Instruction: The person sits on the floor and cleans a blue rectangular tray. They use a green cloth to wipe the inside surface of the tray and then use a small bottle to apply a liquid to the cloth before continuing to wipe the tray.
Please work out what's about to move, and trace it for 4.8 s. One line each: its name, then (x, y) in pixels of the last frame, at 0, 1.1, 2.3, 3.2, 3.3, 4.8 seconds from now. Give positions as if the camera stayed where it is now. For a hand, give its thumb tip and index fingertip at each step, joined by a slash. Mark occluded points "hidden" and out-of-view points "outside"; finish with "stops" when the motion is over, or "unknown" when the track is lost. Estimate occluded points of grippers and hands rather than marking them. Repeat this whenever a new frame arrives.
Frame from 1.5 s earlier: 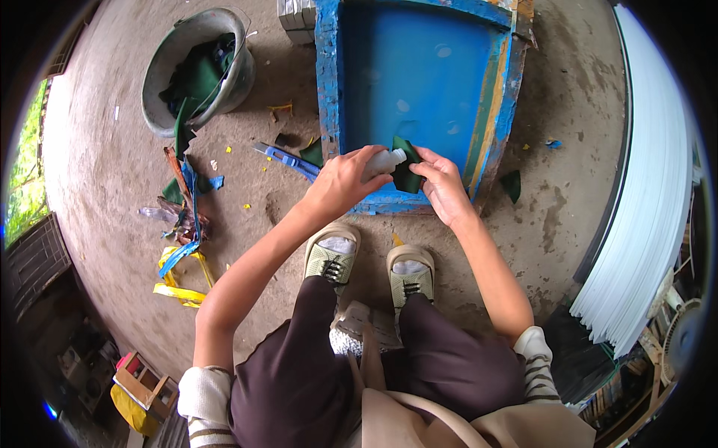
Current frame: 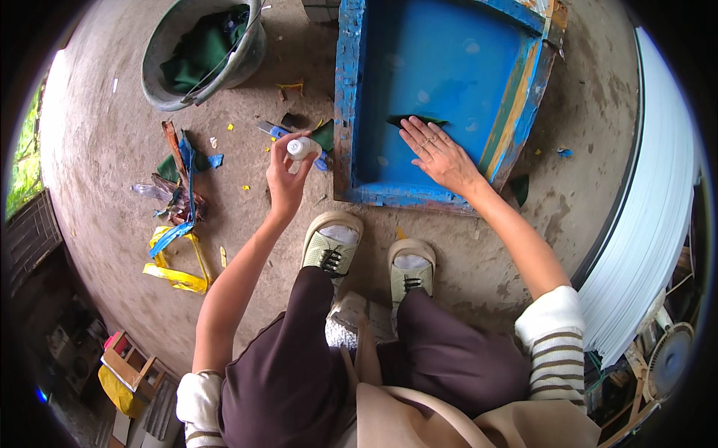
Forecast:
small dark green cloth: (417, 123) (425, 126) (404, 137) (433, 52) (452, 32) (444, 19)
small plastic bottle with white cap: (297, 151) (281, 161) (277, 143) stops
left hand: (314, 154)/(299, 136) (293, 160)/(276, 148) (354, 148)/(339, 97) (355, 152)/(337, 101) stops
right hand: (416, 164)/(404, 131) (420, 153)/(406, 125) (403, 161)/(400, 123) (404, 137)/(395, 104) (406, 117)/(400, 81) (420, 50)/(431, 15)

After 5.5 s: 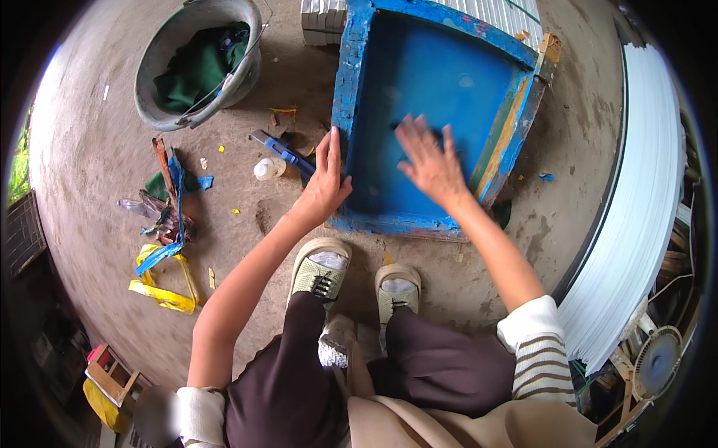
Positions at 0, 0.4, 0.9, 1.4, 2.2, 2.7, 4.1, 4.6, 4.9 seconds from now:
small dark green cloth: (420, 132) (426, 80) (485, 73) (476, 62) (381, 155) (384, 150) (414, 74) (398, 68) (455, 59)
right hand: (400, 164)/(401, 127) (405, 106)/(413, 70) (449, 86)/(478, 62) (444, 77)/(465, 51) (365, 189)/(360, 155) (370, 187)/(363, 151) (382, 102)/(392, 63) (372, 91)/(378, 57) (418, 68)/(437, 40)

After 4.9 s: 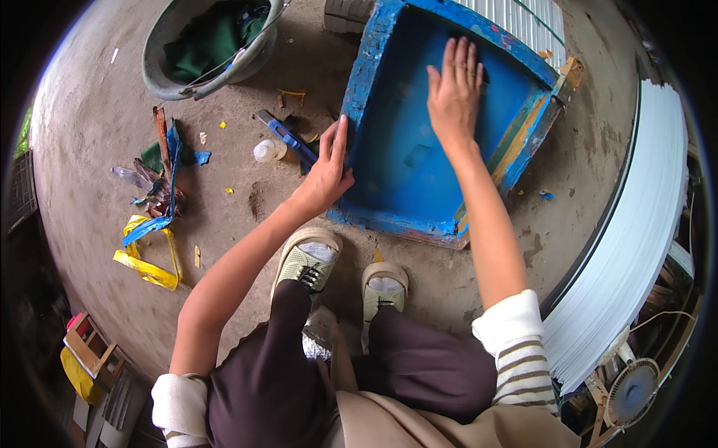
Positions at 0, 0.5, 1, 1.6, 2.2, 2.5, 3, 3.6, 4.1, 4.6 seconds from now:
small dark green cloth: (467, 62) (458, 120) (418, 124) (421, 167) (476, 135) (446, 167) (412, 161) (447, 133) (427, 139) (383, 145)
left hand: (348, 176)/(341, 118) (340, 174)/(332, 116) (336, 173)/(325, 117) (334, 173)/(320, 115) (335, 172)/(324, 114) (336, 171)/(324, 114) (338, 173)/(327, 114) (339, 174)/(330, 114) (341, 177)/(339, 128) (283, 162)/(259, 138)
right hand: (428, 65)/(451, 41) (415, 144)/(447, 113) (386, 154)/(409, 118) (386, 192)/(420, 161) (431, 146)/(475, 129) (404, 186)/(444, 164) (389, 184)/(414, 152) (430, 154)/(437, 126) (435, 144)/(427, 134) (389, 144)/(380, 137)

